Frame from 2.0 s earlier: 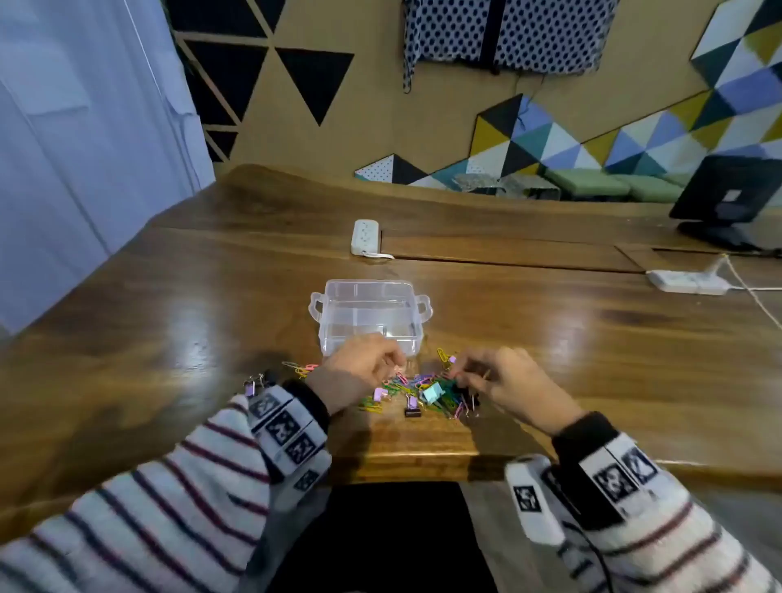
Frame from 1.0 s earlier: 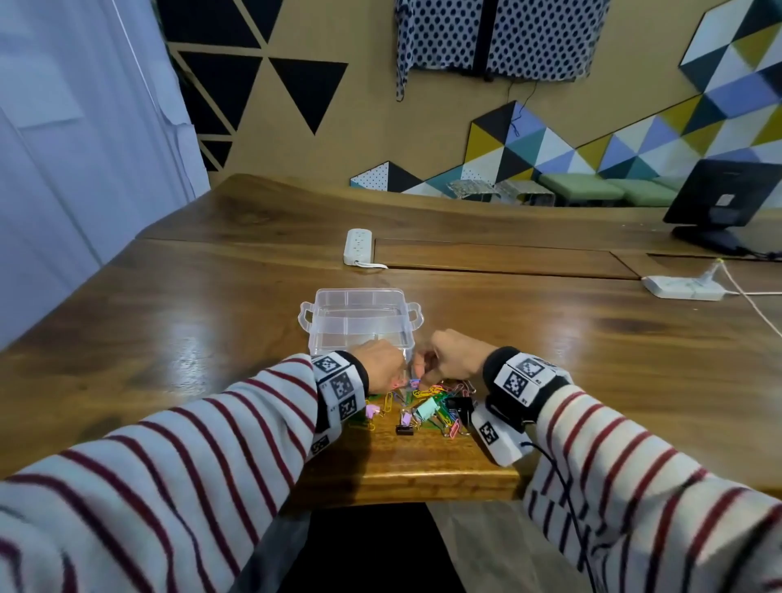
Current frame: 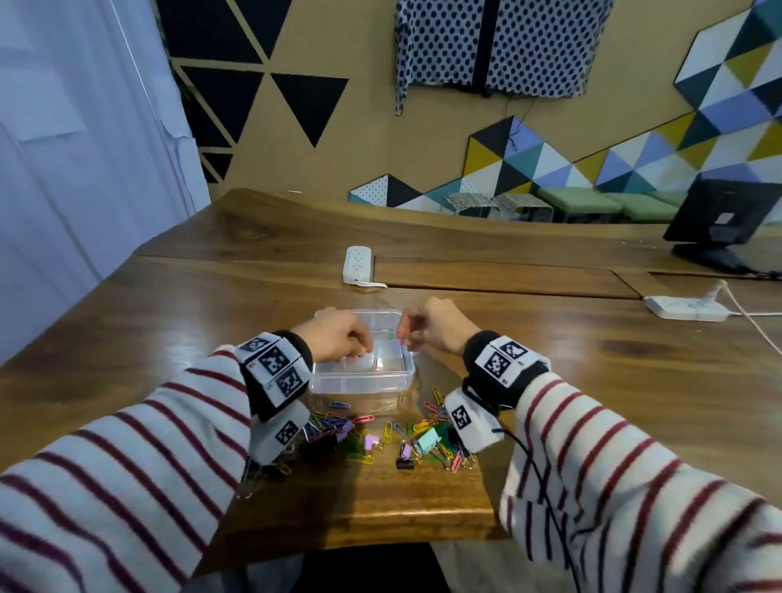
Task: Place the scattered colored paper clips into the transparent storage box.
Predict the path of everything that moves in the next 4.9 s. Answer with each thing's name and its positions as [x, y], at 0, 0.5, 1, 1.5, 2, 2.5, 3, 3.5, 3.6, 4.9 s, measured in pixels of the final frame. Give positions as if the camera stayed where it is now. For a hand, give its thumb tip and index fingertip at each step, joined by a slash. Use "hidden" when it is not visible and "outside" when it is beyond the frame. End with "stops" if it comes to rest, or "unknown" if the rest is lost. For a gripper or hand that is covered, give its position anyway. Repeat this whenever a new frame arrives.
yellow paper clip: hidden hidden [426, 399] [365, 354] hidden hidden hidden hidden hidden hidden
small bunch of colored paper clips: hidden hidden hidden hidden hidden hidden hidden [448, 388] [457, 382] [394, 338]
left hand: [361, 345]/[369, 349] [422, 430]/[434, 400] [421, 405]/[420, 402] [356, 356]/[362, 355] [386, 368]/[397, 380] [391, 394]/[402, 384] [426, 430]/[435, 395] [432, 421]/[429, 392] [436, 423]/[433, 386] [338, 348]/[350, 354]
right hand: [413, 336]/[404, 338] [452, 425]/[447, 407] [445, 398]/[439, 394] [440, 360]/[444, 364] [419, 343]/[411, 345] [462, 380]/[457, 376] [458, 425]/[437, 387] [458, 394]/[453, 386] [467, 387]/[465, 379] [397, 334]/[392, 336]

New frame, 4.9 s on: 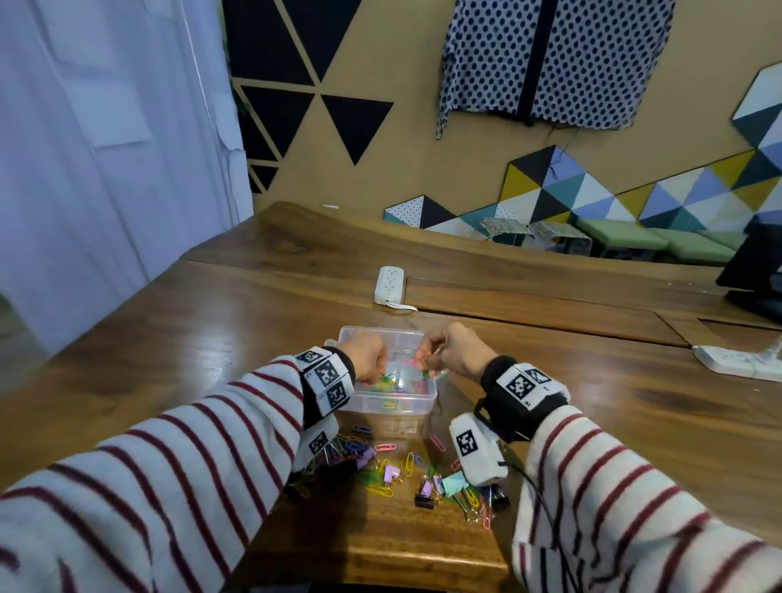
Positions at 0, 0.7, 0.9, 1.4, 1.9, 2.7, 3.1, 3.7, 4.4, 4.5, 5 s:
mint green binder clip: [455, 483] [455, 483] [455, 483] [455, 483] [455, 483] [455, 483] [455, 483] [455, 483] [443, 437] [447, 438] hidden
blue paper clip: hidden hidden hidden hidden hidden [482, 384] [407, 374] hidden hidden hidden hidden
left hand: [366, 372]/[379, 380] [432, 424]/[445, 420] [434, 452]/[463, 430] [445, 435]/[445, 437] [436, 457]/[454, 438] [417, 378]/[424, 385] [375, 360]/[383, 367] [447, 496]/[464, 449] [422, 420]/[446, 416] [434, 425]/[455, 414] [451, 443]/[476, 427]
right hand: [427, 364]/[422, 366] [499, 436]/[484, 429] [507, 478]/[469, 445] [493, 449]/[487, 456] [492, 456]/[476, 457] [486, 388]/[482, 386] [415, 366]/[408, 362] [484, 484]/[469, 475] [464, 477]/[462, 437] [477, 462]/[467, 429] [495, 444]/[493, 437]

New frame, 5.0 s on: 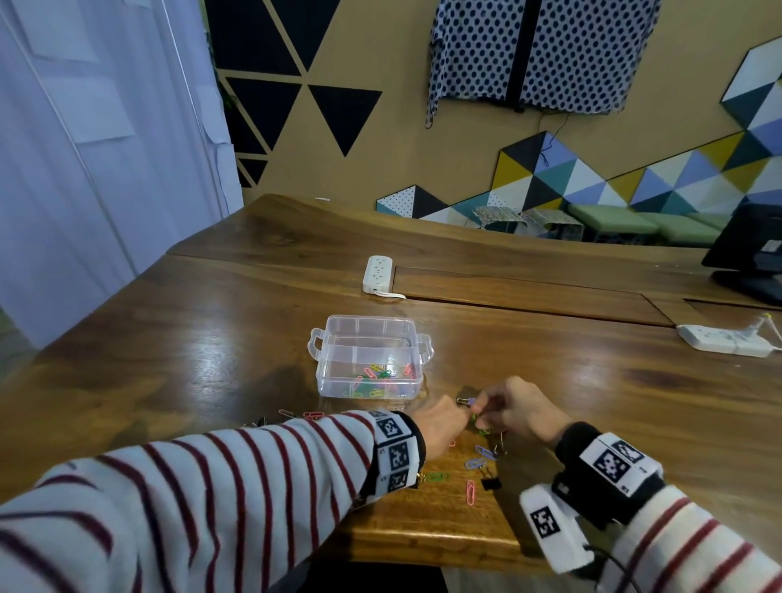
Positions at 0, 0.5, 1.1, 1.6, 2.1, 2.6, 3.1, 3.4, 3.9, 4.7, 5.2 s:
yellow paper clip: [478, 422] [474, 410] [422, 358] hidden hidden hidden hidden hidden hidden hidden hidden
pink paper clip: [470, 492] [470, 492] [470, 492] [470, 492] [460, 475] [450, 461] [458, 446] [461, 442] [372, 349] hidden hidden
left hand: [435, 424]/[460, 408] [443, 443]/[443, 434] [357, 351]/[367, 347] [400, 398]/[418, 410] [491, 518]/[465, 429] [447, 465]/[441, 419] [444, 435]/[442, 433] [445, 432]/[446, 429] [354, 339]/[365, 351] [375, 402]/[389, 409] [448, 402]/[460, 397]
right hand: [479, 423]/[476, 417] [485, 409]/[479, 407] [430, 361]/[424, 358] [459, 382]/[445, 384] [480, 463]/[470, 417] [488, 449]/[475, 426] [491, 452]/[484, 447] [480, 440]/[479, 432] [466, 435]/[458, 443] [411, 358]/[410, 351] [486, 416]/[476, 391]

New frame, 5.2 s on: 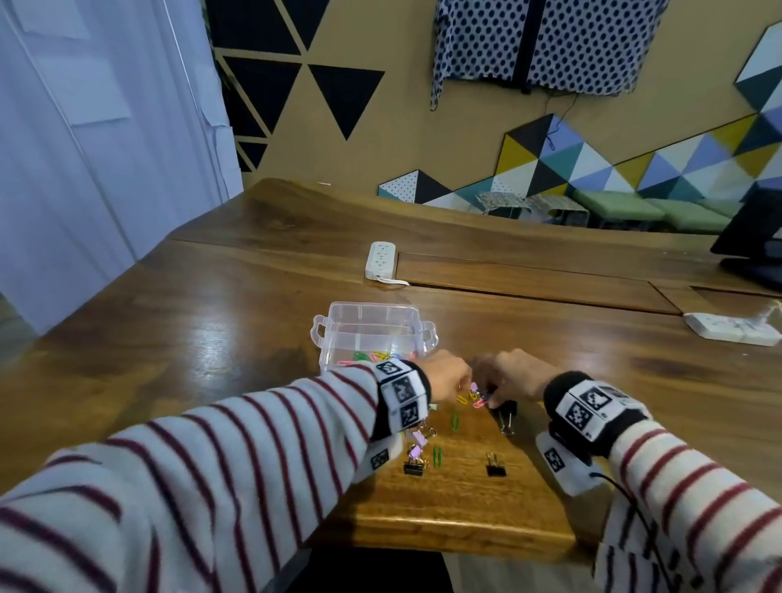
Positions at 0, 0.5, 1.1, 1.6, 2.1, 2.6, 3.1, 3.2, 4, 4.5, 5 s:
green paper clips: [437, 457] [437, 457] [437, 457] [437, 457] [437, 457] [437, 457] [437, 457] hidden hidden hidden [358, 335]
left hand: [452, 390]/[464, 385] [462, 380]/[474, 386] [459, 387]/[462, 390] [449, 393]/[455, 388] [445, 407]/[451, 410] [444, 389]/[449, 388] [360, 341]/[367, 341] [357, 339]/[368, 343] [369, 448]/[373, 430] [369, 423]/[373, 418] [351, 322]/[367, 325]
right hand: [490, 404]/[480, 379] [505, 386]/[506, 379] [492, 405]/[480, 400] [476, 411]/[474, 386] [480, 411]/[477, 392] [496, 389]/[496, 380] [401, 329]/[404, 333] [399, 328]/[400, 335] [440, 455]/[435, 452] [420, 402]/[404, 407] [397, 419]/[391, 407]

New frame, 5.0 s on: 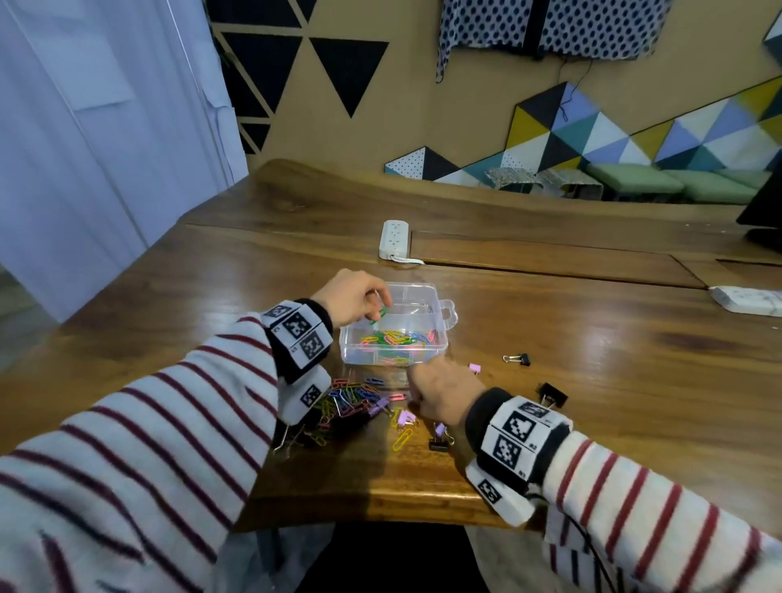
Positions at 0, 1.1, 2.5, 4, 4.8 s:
left hand: [370, 303]/[386, 305] [364, 407]/[368, 399] [390, 379]/[389, 378] [348, 353]/[351, 356] [343, 318]/[364, 317]
right hand: [420, 398]/[413, 386] [416, 365]/[399, 375] [413, 414]/[404, 417] [392, 388]/[387, 380] [433, 311]/[430, 311]

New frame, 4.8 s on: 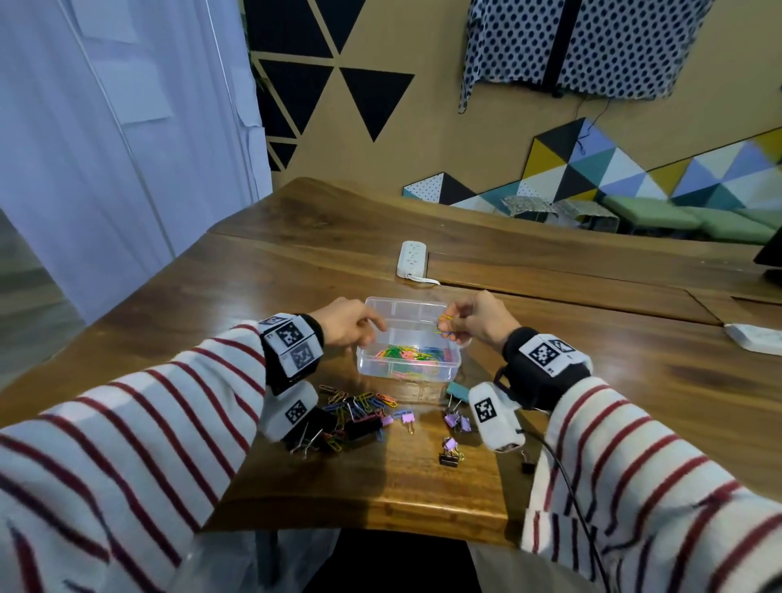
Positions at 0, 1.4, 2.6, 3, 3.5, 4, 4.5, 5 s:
yellow and green paper clips: hidden hidden hidden hidden [345, 380] [369, 328] hidden hidden
yellow paper clip: hidden hidden hidden hidden hidden [429, 367] [417, 338] hidden
left hand: [363, 330]/[382, 330] [344, 371]/[355, 368] [348, 400]/[354, 387] [345, 391]/[353, 388] [337, 383]/[342, 379] [364, 325]/[372, 326] [358, 330]/[369, 326] [324, 451]/[333, 405]
right hand: [449, 328]/[447, 327] [422, 371]/[415, 377] [384, 380]/[373, 381] [389, 395]/[381, 384] [408, 392]/[408, 394] [438, 370]/[428, 370] [428, 338]/[418, 332] [374, 421]/[363, 390]

